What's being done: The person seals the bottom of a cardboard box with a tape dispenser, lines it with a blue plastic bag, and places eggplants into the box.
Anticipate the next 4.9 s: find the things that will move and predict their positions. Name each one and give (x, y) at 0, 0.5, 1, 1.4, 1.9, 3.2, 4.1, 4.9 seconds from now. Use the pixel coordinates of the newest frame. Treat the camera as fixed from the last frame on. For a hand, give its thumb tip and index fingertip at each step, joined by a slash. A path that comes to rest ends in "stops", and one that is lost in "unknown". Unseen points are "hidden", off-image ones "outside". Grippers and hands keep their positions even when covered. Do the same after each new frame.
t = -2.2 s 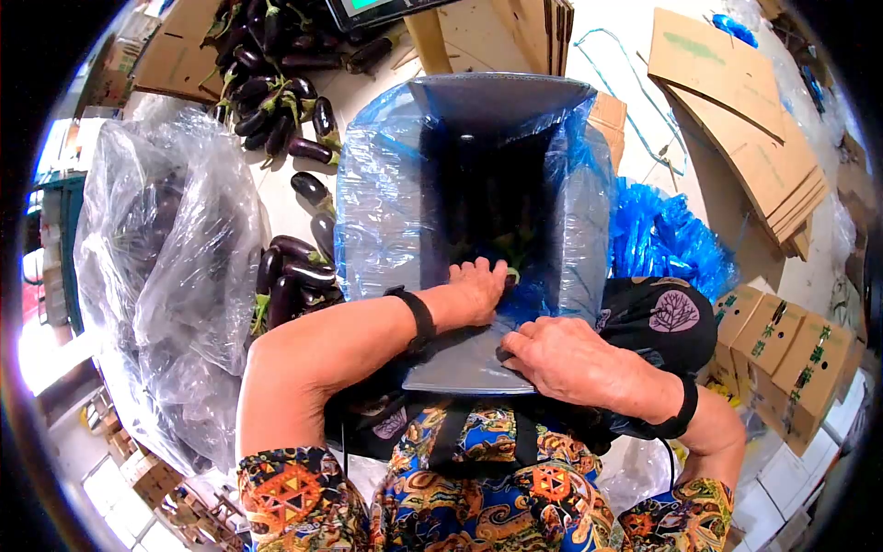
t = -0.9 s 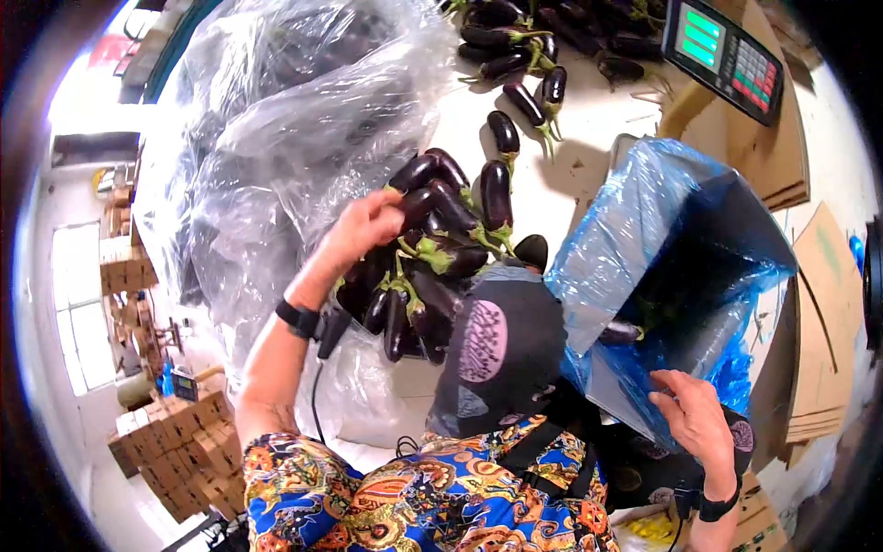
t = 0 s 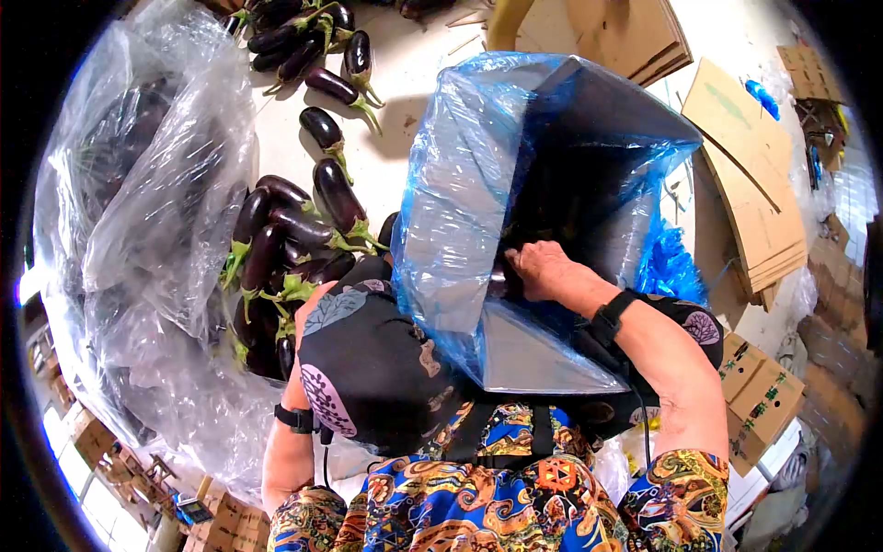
plump purple eggplant: (504, 280) (571, 234) (541, 311) (517, 324) (461, 283) hidden hidden hidden
dark eggplant with green stem: (252, 214) (252, 214) (252, 214) (252, 214) (252, 214) (252, 214) (252, 214) (247, 188)
left hand: (347, 306)/(344, 283) (298, 278)/(300, 260) (387, 352)/(374, 205) (461, 385)/(489, 233) (407, 301)/(419, 215) (200, 273)/(203, 262) (230, 263)/(208, 254) (211, 263)/(223, 267)
right hand: (531, 284)/(517, 261) (582, 302)/(564, 247) (561, 389)/(555, 283) (573, 405)/(524, 278) (525, 349)/(497, 247) (526, 308)/(516, 274) (539, 304)/(530, 275) (544, 298)/(529, 260)

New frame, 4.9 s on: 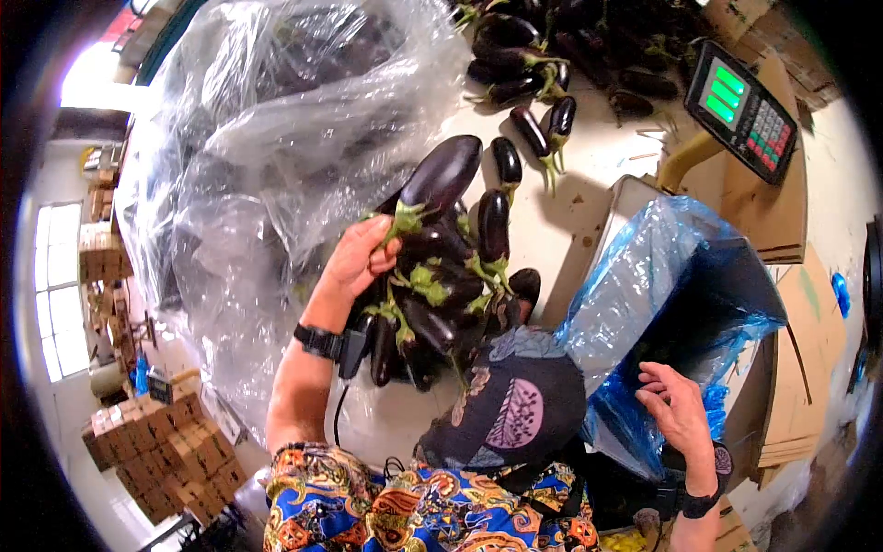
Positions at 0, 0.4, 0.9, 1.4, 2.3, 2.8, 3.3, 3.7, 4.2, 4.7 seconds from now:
dark eggplant with green stem: (440, 177) (358, 201) stops
glossy eggplant with long stem: (457, 286) (457, 286) (457, 287) (514, 269) (696, 388) (693, 374) (683, 369) (632, 372) (607, 369) (620, 369)
left hand: (385, 220)/(393, 230) (354, 278)/(352, 264) (445, 301)/(452, 274) (462, 306)/(483, 245) (637, 305)/(668, 284) (585, 317)/(599, 285) (703, 383)/(710, 336) (659, 399)/(660, 365) (623, 382)/(632, 374) (654, 389)/(660, 376)
right hand: (643, 396)/(646, 365) (641, 409)/(644, 383) (630, 410)/(635, 385) (661, 390)/(662, 361) (688, 411)/(692, 385) (701, 401)/(690, 348) (718, 386)/(726, 362) (732, 392)/(744, 369) (728, 401)/(742, 378) (713, 400)/(726, 378)

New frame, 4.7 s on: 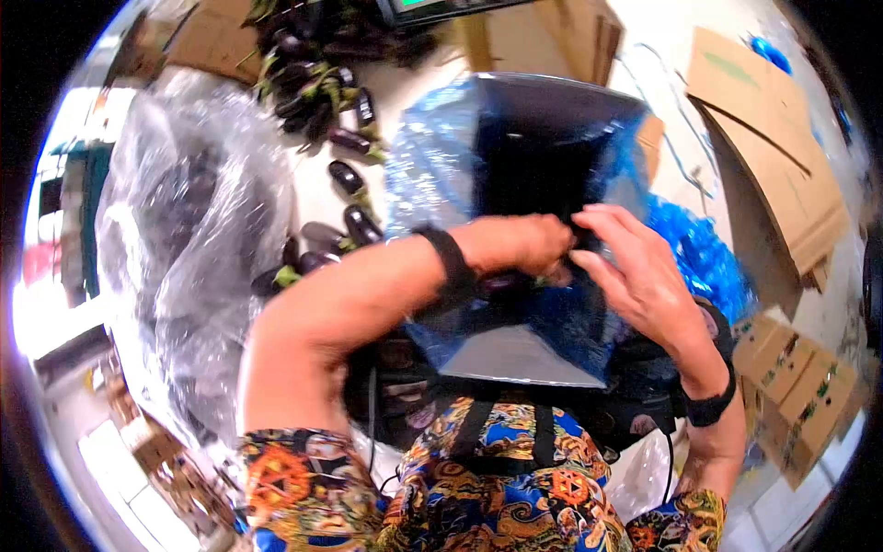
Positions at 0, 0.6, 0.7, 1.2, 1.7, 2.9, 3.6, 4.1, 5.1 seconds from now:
dark eggplant with green stem: (268, 282) (268, 282) (268, 282) (268, 282) (268, 282) (268, 282) (268, 283) (267, 276) (541, 279)
glossy eggplant with long stem: (508, 283) (524, 275) (524, 275) (524, 275) hidden hidden hidden hidden hidden
large purple eggplant: (363, 226) (363, 226) (363, 226) (358, 226) (283, 225) (520, 250) (517, 267) (519, 265) (502, 272)
left hand: (554, 280)/(562, 262) (292, 295)/(288, 286) (300, 288)/(294, 278) (380, 236)/(382, 230) (251, 229)/(297, 187) (267, 311)/(270, 304) (280, 284)/(281, 265) (268, 280)/(253, 267) (346, 222)/(355, 199)
right hand: (585, 257)/(586, 221) (503, 369)/(468, 342) (506, 367)/(467, 343) (510, 376)/(470, 347) (456, 355)/(453, 299) (502, 255)/(519, 248) (503, 265)/(521, 255) (506, 257)/(521, 246) (519, 253)/(560, 226)

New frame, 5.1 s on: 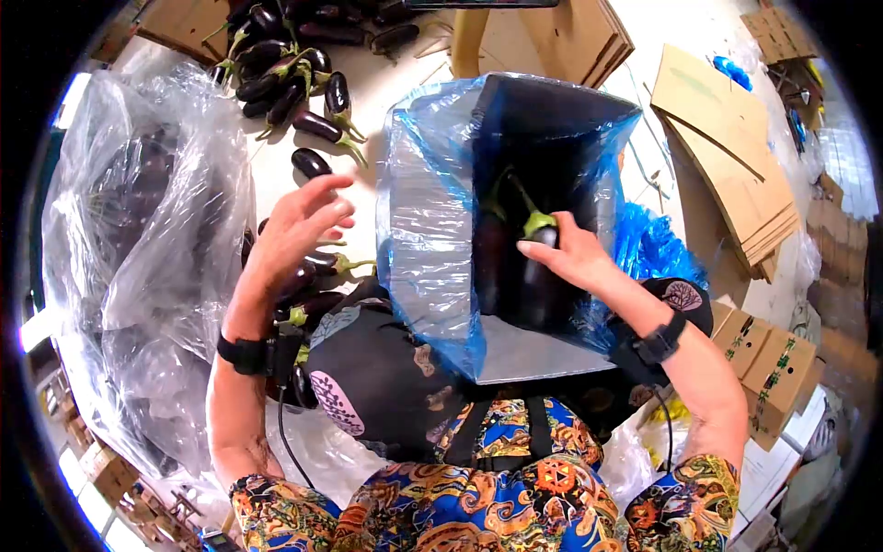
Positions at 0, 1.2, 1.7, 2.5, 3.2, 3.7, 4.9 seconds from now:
dark eggplant with long stem: hidden (311, 311) (284, 284) (577, 146) (529, 164) hidden hidden
left hand: (347, 208)/(351, 184) (294, 325)/(282, 314) (215, 289)/(224, 283) (567, 164)/(649, 123) (540, 187)/(559, 178) (397, 150)/(411, 101) (322, 325)/(296, 301)
right hand: (523, 247)/(554, 222) (540, 275)/(542, 236) (479, 268)/(473, 235) (655, 175)/(635, 164) (639, 199)/(639, 178) (610, 223)/(612, 196) (558, 298)/(544, 269)

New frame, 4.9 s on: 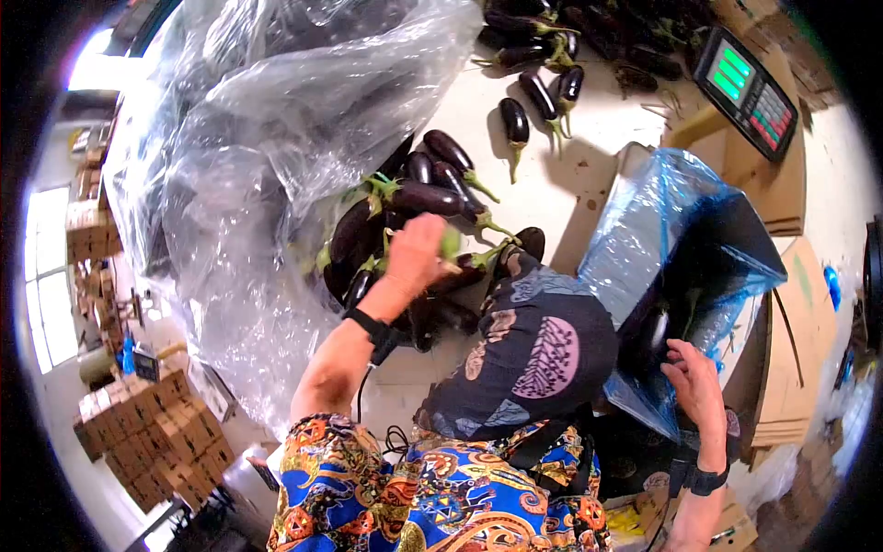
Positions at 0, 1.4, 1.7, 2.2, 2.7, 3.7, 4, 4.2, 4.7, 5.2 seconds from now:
dark purple eggplant: (441, 253) (686, 255) (685, 262) (674, 274) stops
slender eggplant with green stem: hidden hidden hidden hidden hidden (360, 223) (369, 210) (360, 196) (361, 209) (453, 234)
large clear plastic bag: (255, 152) (255, 152) (255, 152) (255, 152) (309, 91) (279, 94) stops
left hand: (444, 257)/(443, 220) (443, 239)/(441, 215) (430, 211)/(444, 179) (453, 201)/(425, 175) (358, 141)/(352, 129) (365, 241)/(346, 209) (367, 209)/(363, 190) (346, 199)/(348, 180) (337, 215)/(325, 191) (440, 277)/(447, 235)
right hand: (667, 370)/(673, 342) (677, 252)/(699, 252) (691, 261)/(697, 259) (683, 319)/(676, 303) (680, 308)/(672, 310) (675, 306)/(673, 317) (685, 320)/(677, 319) (682, 330)/(674, 325) (710, 355)/(702, 346) (679, 361)/(673, 352)

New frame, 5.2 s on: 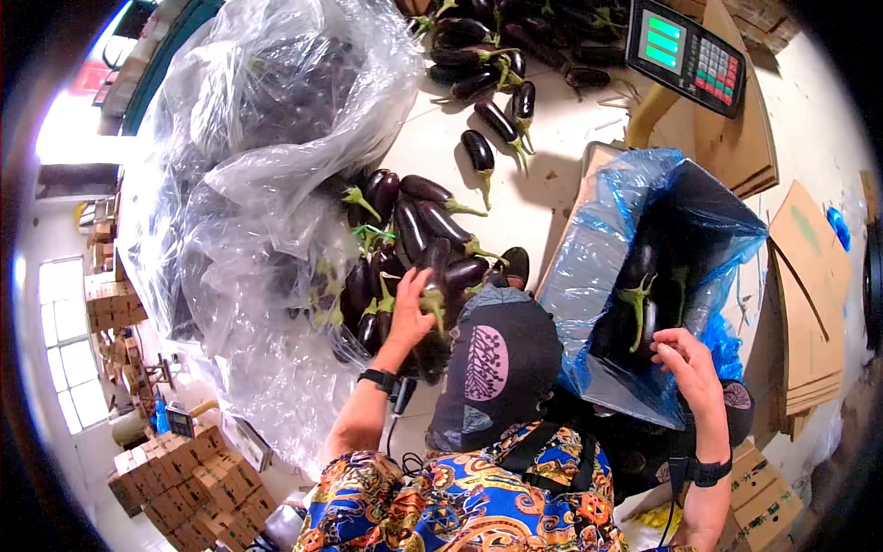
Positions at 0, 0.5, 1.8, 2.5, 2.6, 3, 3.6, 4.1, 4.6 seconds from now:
slender eggplant with green stem: (435, 268) (521, 172) (684, 267) hidden hidden hidden hidden hidden hidden
large clear plastic bag: (255, 186) (255, 186) (255, 186) (245, 245) (248, 254) stops
left hand: (431, 309)/(428, 270) (484, 241)/(485, 164) (395, 324)/(397, 317) (240, 364)/(244, 370) (250, 368)/(253, 376) (329, 317)/(326, 309) (310, 333)/(306, 321) (315, 319)/(304, 319) (323, 321)/(316, 322)
right hand: (662, 347)/(657, 339) (710, 302)/(689, 283) (686, 267)/(706, 261) (694, 305)/(694, 292) (681, 306)/(682, 290) (666, 311)/(665, 299) (654, 323)/(656, 312) (660, 344)/(663, 336) (643, 335)/(648, 327)

